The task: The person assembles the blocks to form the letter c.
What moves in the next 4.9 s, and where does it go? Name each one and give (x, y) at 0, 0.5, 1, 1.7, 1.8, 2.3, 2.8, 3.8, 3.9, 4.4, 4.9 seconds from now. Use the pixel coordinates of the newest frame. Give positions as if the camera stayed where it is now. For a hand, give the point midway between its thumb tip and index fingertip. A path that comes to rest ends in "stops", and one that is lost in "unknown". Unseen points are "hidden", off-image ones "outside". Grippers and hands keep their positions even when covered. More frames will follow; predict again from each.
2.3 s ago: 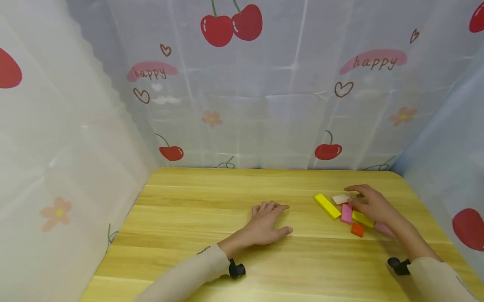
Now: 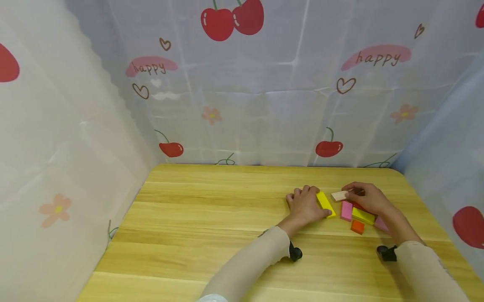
long yellow block: (326, 204) (316, 207) (302, 208) (286, 213) (284, 213) (271, 215) (256, 217) (241, 216) (239, 217) stops
cream wooden block: (340, 195) (335, 194) (327, 192) (313, 191) (309, 191) (301, 192) (291, 192) (275, 193) (272, 193) (263, 195) (256, 196)
left hand: (327, 201) (318, 204) (304, 205) (289, 209) (287, 210) (273, 211) (259, 213) (243, 212) (242, 213) stops
right hand: (346, 193) (341, 191) (333, 189) (318, 188) (315, 188) (306, 188) (297, 188) (281, 190) (279, 190) (269, 191) (261, 191)

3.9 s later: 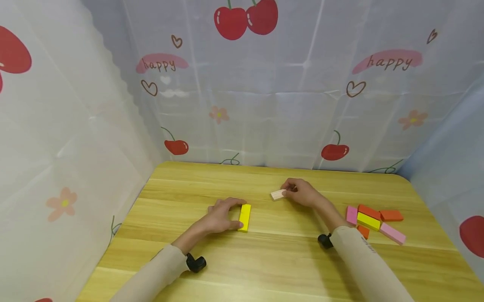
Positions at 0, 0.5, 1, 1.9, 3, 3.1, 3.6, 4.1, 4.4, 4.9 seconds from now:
cream wooden block: (278, 195) (268, 196) (261, 197) (251, 197) stops
right hand: (285, 192) (275, 192) (266, 192) (256, 193) (253, 193) (254, 192) (285, 190) (338, 203) (352, 211) (352, 213)

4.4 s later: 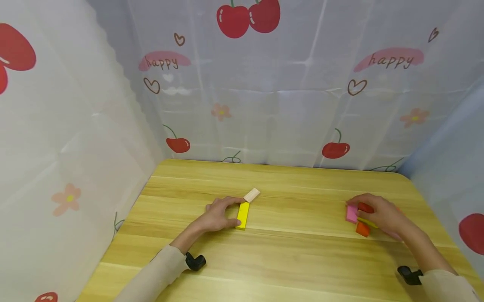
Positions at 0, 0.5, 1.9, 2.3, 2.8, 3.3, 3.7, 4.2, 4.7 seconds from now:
short bright pink block: (352, 213) (352, 214) (338, 206) (334, 203) (327, 200) (321, 196) (316, 194) (310, 192) (301, 190)
right hand: (353, 209) (352, 211) (342, 205) (339, 203) (332, 199) (326, 195) (321, 193) (314, 191) (306, 188)

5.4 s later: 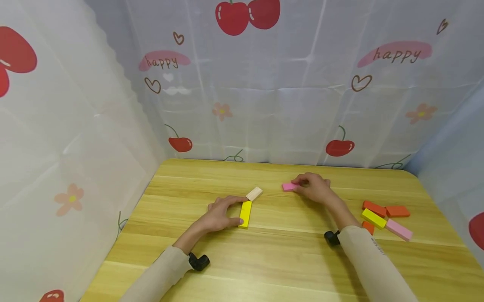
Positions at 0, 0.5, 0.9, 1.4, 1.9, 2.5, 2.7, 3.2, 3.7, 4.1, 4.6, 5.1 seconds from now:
short bright pink block: (290, 186) (284, 185) (280, 184) (274, 185) stops
right hand: (295, 185) (289, 184) (285, 184) (279, 184) (274, 185) (274, 185) (274, 185) (275, 184) (298, 189) (331, 201) (368, 221) (374, 223)

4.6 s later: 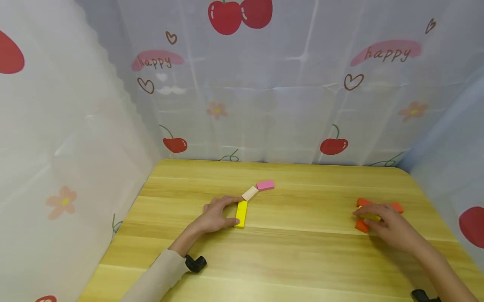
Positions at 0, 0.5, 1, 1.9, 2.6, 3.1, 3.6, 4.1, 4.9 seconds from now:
shorter yellow block: (368, 215) (368, 215) (367, 215) (359, 209) (351, 202) (343, 199) (335, 196) (327, 194) (318, 191)
right hand: (362, 218) (368, 220) (376, 221) (368, 214) (358, 207) (350, 203) (342, 199) (334, 198) (326, 194)

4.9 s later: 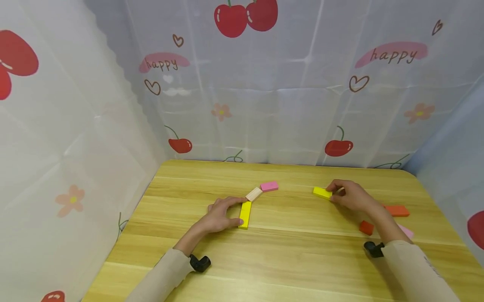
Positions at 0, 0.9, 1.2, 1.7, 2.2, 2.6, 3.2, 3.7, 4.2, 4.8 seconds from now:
shorter yellow block: (322, 193) (311, 190) (307, 189) (301, 188) (297, 187) (293, 186) (289, 185) stops
right hand: (330, 196) (319, 192) (315, 191) (310, 190) (305, 189) (301, 188) (297, 187) (295, 187) (295, 187) (306, 187)

